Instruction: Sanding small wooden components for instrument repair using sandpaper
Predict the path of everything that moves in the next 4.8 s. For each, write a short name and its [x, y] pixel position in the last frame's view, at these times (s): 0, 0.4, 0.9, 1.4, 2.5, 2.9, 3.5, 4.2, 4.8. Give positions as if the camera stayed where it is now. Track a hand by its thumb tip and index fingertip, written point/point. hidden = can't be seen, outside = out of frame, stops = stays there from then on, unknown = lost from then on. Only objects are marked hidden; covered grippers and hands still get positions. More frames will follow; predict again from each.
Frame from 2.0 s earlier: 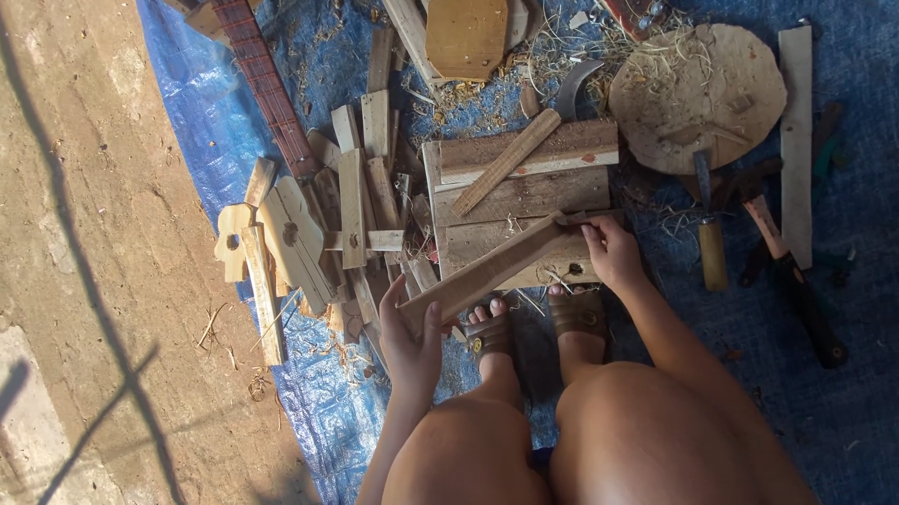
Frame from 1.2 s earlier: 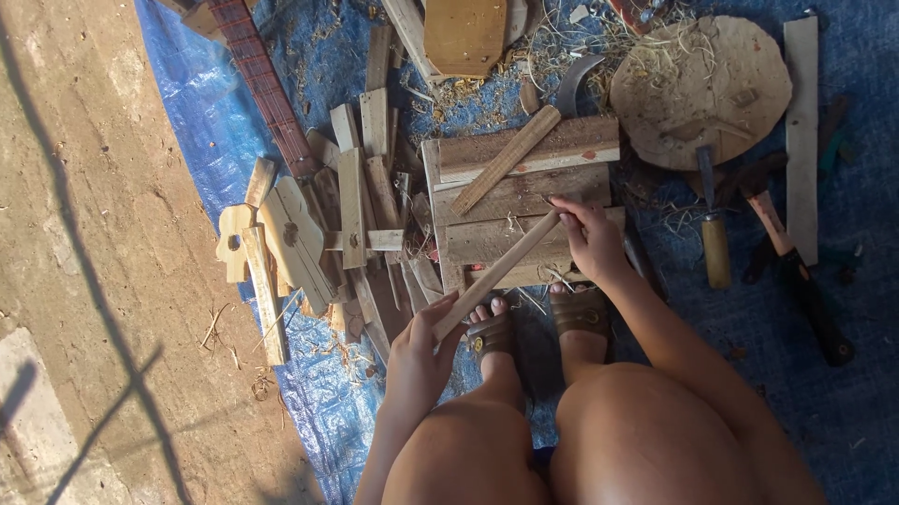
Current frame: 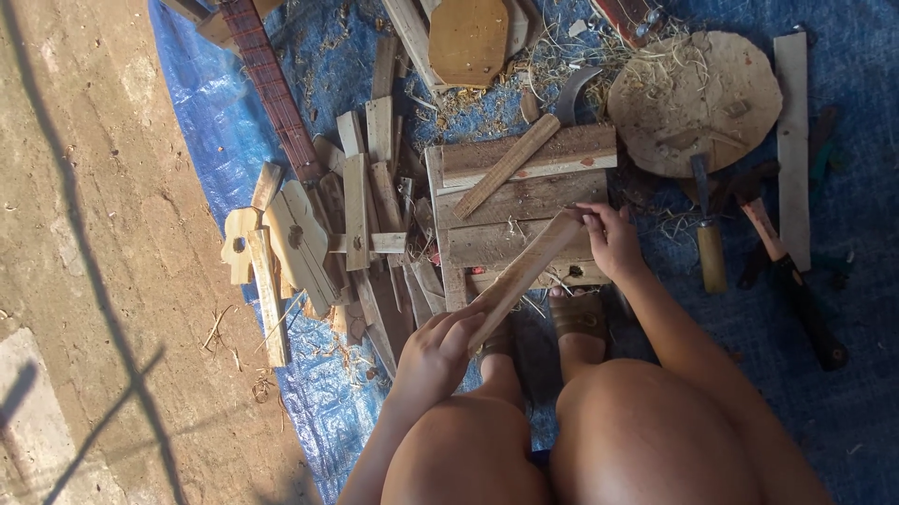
long narrow wooden strip: [521, 275] [516, 273] [506, 257] [499, 264] [508, 265] [511, 256] [506, 254] stops
small dark red sandpaper piece: [577, 212] [566, 212] [515, 233] [562, 204] [575, 202] [548, 221] [583, 222] [560, 213] [544, 217]
left hand: [472, 329]/[482, 316] [474, 324]/[478, 308] [471, 312]/[452, 298] [469, 313]/[449, 298] [475, 310]/[457, 297] [470, 310]/[452, 298] stops
right hand: [585, 212]/[576, 202] [580, 217]/[572, 204] [532, 246]/[519, 236] [573, 207]/[565, 195] [576, 211]/[571, 185] [551, 231]/[543, 207] [599, 201]/[611, 183] [542, 217]/[548, 203] [559, 242]/[530, 214]

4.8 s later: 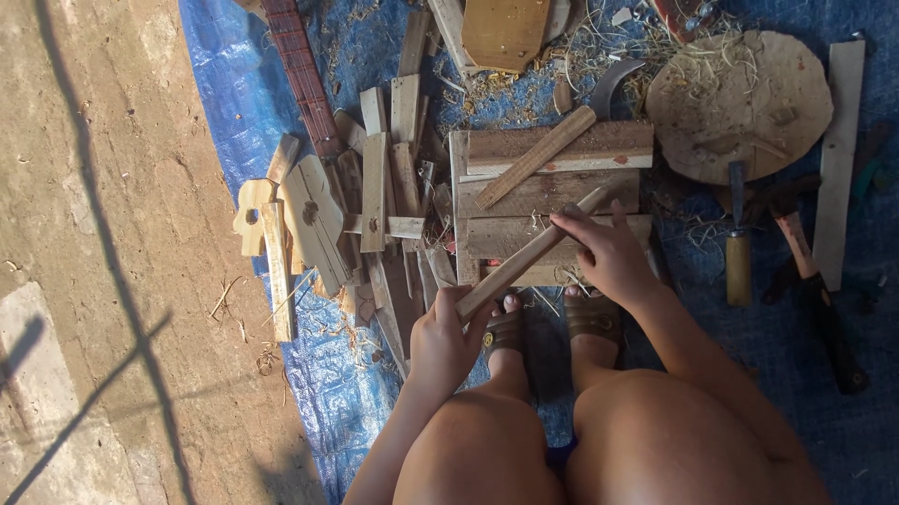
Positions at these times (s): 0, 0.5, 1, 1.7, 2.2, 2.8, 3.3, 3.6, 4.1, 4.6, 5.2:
long narrow wooden strip: [530, 252] [529, 255] [539, 250] [538, 255] [541, 265] [541, 273] [536, 262] [528, 254] stops
small dark red sandpaper piece: [570, 217] [562, 222] [560, 219] [574, 213] [565, 238] [597, 213] [604, 196] [598, 185] [575, 194] [563, 202] [593, 183]
left hand: [492, 305]/[466, 297] [493, 310]/[466, 298] [497, 314]/[477, 298] [499, 310]/[479, 297] [484, 317]/[493, 304] [484, 320]/[494, 307] [498, 309]/[476, 297] [493, 301]/[466, 293] stops
right hand: [583, 244]/[557, 214] [558, 270]/[555, 219] [597, 263]/[558, 222] [605, 243]/[570, 210] [616, 252]/[565, 225] [621, 229]/[591, 209] [636, 212]/[602, 193] [633, 207]/[599, 187] [609, 223]/[569, 198] [589, 232]/[558, 206] [613, 200]/[591, 180]

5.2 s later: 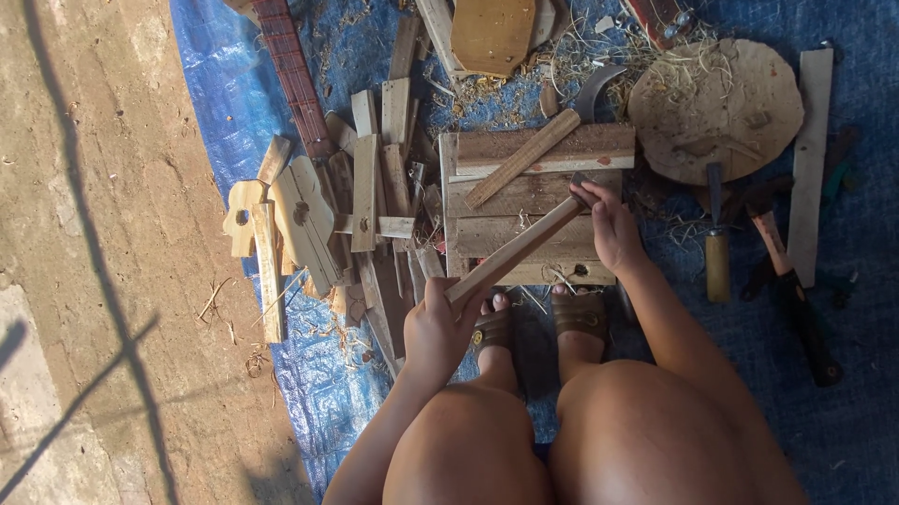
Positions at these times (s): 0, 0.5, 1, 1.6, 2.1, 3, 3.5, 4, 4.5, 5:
long narrow wooden strip: [515, 248] [518, 246] [526, 250] [532, 253] [524, 252] [513, 248] [511, 253] [512, 259] [496, 261] [395, 251]
small dark red sandpaper piece: [580, 185] [549, 210] [544, 221] [549, 222] [522, 233] [519, 223] [565, 201] [592, 202] [666, 258] [674, 260]
left hand: [484, 296]/[455, 289] [483, 298]/[451, 291] [490, 306]/[465, 294] [492, 309]/[470, 295] [486, 307]/[462, 292] [478, 298]/[452, 293] [475, 298]/[449, 291] [466, 308]/[443, 301] [435, 311]/[430, 318] [374, 309]/[380, 308]
right hand: [600, 201]/[579, 182] [555, 245]/[542, 214] [549, 259]/[542, 225] [559, 275]/[548, 232] [545, 282]/[517, 245] [534, 270]/[512, 239] [565, 234]/[561, 201] [602, 219]/[603, 199] [683, 258]/[689, 254] [638, 287]/[639, 278]

